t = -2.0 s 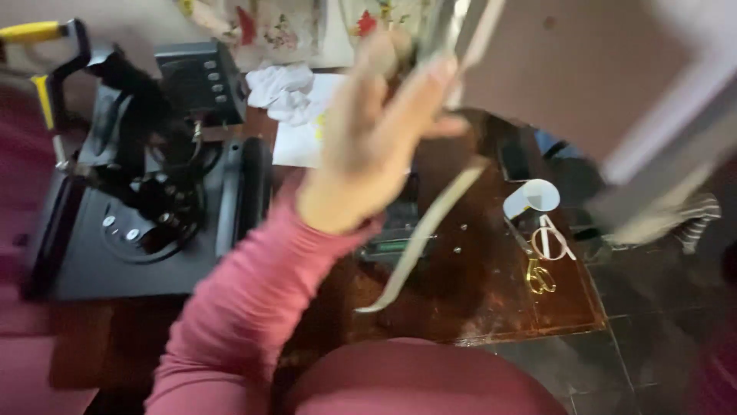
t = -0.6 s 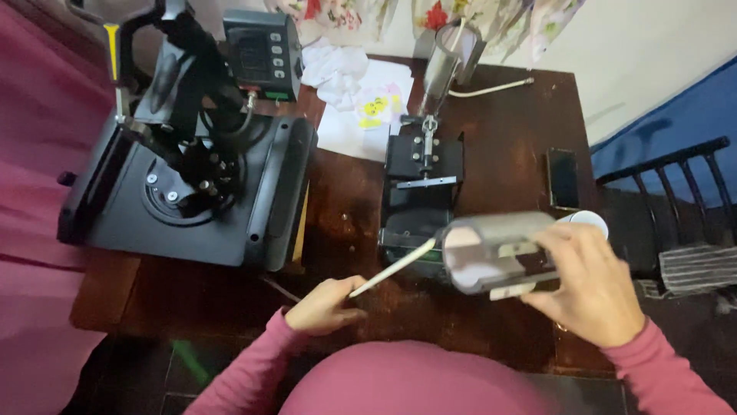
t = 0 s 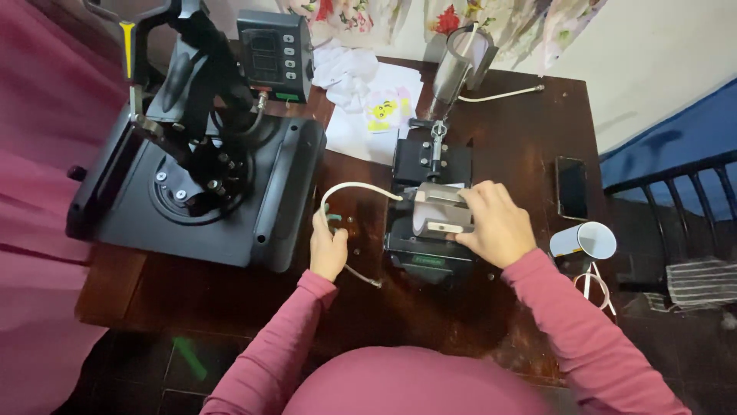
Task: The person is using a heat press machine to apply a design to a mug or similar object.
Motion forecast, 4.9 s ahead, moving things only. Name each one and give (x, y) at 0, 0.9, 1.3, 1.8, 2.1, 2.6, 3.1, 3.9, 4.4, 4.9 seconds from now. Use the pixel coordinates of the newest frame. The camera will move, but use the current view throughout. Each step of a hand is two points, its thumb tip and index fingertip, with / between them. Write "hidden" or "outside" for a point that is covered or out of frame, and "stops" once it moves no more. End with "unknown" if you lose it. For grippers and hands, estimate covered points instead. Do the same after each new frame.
mug heating element with white cord: (442, 212) (425, 209) (425, 210) (424, 208) (431, 209) (434, 211) (432, 211) (432, 210) (426, 215) (426, 215)
left hand: (340, 230)/(325, 204) (403, 185)/(403, 174) (413, 197)/(414, 185) (404, 196)/(389, 180) (415, 235)/(417, 223) (408, 236)/(415, 229) (407, 236)/(415, 230) (402, 221)/(407, 212) (412, 193)/(409, 177) (409, 191)/(405, 175)
right hand: (450, 238)/(462, 195) (436, 234)/(438, 192) (437, 234)/(442, 187) (435, 234)/(443, 201) (430, 235)/(442, 219) (470, 242)/(469, 233) (466, 242)/(465, 238) (468, 229)/(469, 222) (449, 196)/(446, 187) (448, 193)/(448, 181)

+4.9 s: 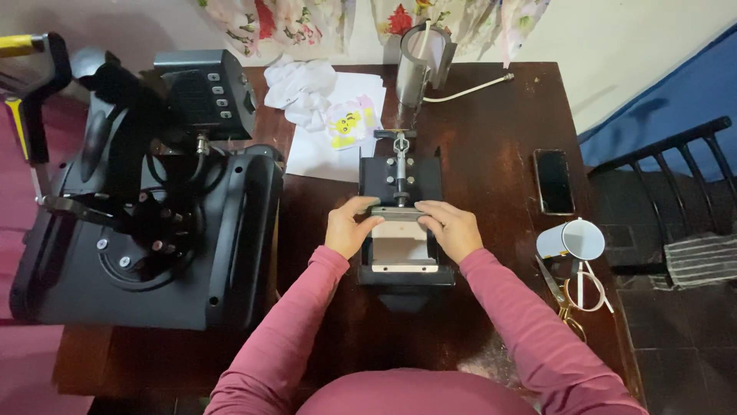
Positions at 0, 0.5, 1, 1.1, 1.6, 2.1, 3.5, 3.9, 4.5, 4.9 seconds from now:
left hand: (381, 219)/(375, 201) (382, 217)/(370, 208) (381, 218)/(371, 208) (381, 216)/(370, 206) (382, 219)/(370, 207) (374, 189)/(357, 172) (417, 190)/(391, 193) (416, 192)/(387, 192) (406, 200)/(393, 184) (406, 193)/(384, 173)
right hand: (422, 218)/(421, 205) (413, 190)/(420, 190) (398, 193)/(418, 203) (398, 194)/(418, 205) (402, 194)/(413, 207) (397, 195)/(426, 197) (510, 275)/(516, 300) (518, 316)/(525, 338) (504, 313)/(518, 322) (502, 322)/(516, 328)

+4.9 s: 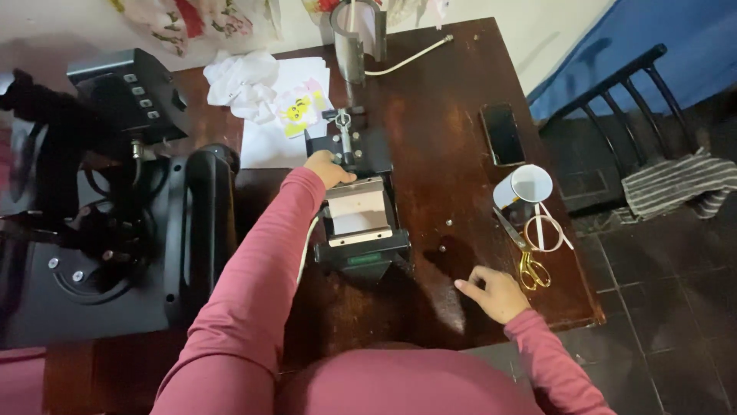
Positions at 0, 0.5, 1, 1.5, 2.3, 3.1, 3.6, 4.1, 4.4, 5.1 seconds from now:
mug heating element with white cord: (358, 212) (358, 212) (352, 227) (350, 226) (347, 227) stops
small metal screw: (448, 222) (450, 230) (422, 226) (370, 252) (365, 255) (361, 256) hidden hidden hidden hidden
small metal screw: hidden hidden hidden hidden (284, 287) (284, 287) (284, 287) (287, 278) (289, 274) (293, 264)
left hand: (353, 179)/(331, 163) (338, 182)/(328, 171) (334, 262)/(332, 254) (350, 257)/(355, 252) (347, 259)/(356, 252) (346, 258)/(356, 250) (345, 258)/(354, 251) (319, 251)/(327, 237) (289, 259)/(290, 250) (302, 268)/(295, 258)
right hand: (458, 285)/(475, 289) (448, 233)/(448, 223) (431, 231)/(427, 221) (382, 255)/(376, 244) (380, 256)/(374, 249) (368, 267)/(377, 240) (368, 266)/(374, 242) (365, 266)/(372, 250) (364, 256)/(385, 243) (365, 255)/(384, 245)

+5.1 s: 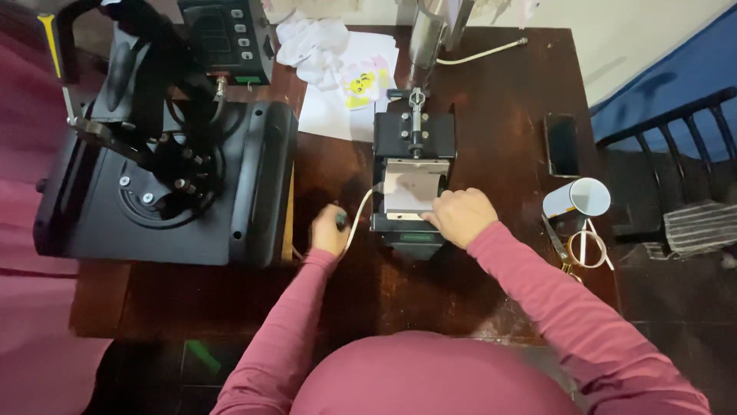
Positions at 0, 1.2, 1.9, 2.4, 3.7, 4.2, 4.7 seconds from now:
left hand: (347, 227)/(343, 215) (390, 220)/(392, 219) (396, 222)/(402, 216) (393, 225)/(402, 220) (389, 219)/(401, 217) (383, 222)/(404, 219) (394, 228)/(403, 221)
right hand: (424, 220)/(444, 214) (496, 218)/(492, 218) (433, 160)/(427, 154) (423, 169)/(436, 159) (433, 164)/(433, 158) stops

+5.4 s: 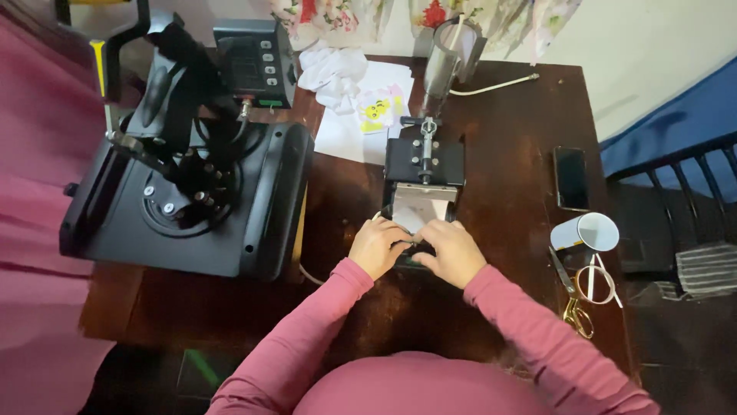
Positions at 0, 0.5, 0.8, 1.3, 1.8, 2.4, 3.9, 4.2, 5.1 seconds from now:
left hand: (406, 243)/(408, 240) (392, 250)/(391, 232) (394, 252)/(395, 235) (393, 248)/(395, 236) (396, 249)/(397, 235) (396, 249)/(397, 234) (407, 239)/(414, 236) (416, 232)/(408, 225) (416, 230)/(411, 229)
right hand: (416, 263)/(419, 245) (414, 248)/(411, 239) (413, 243)/(409, 237) (404, 250)/(416, 237) (410, 242)/(412, 235) (406, 241)/(413, 231) (433, 243)/(450, 237) (442, 235)/(448, 235) (447, 236)/(447, 232)

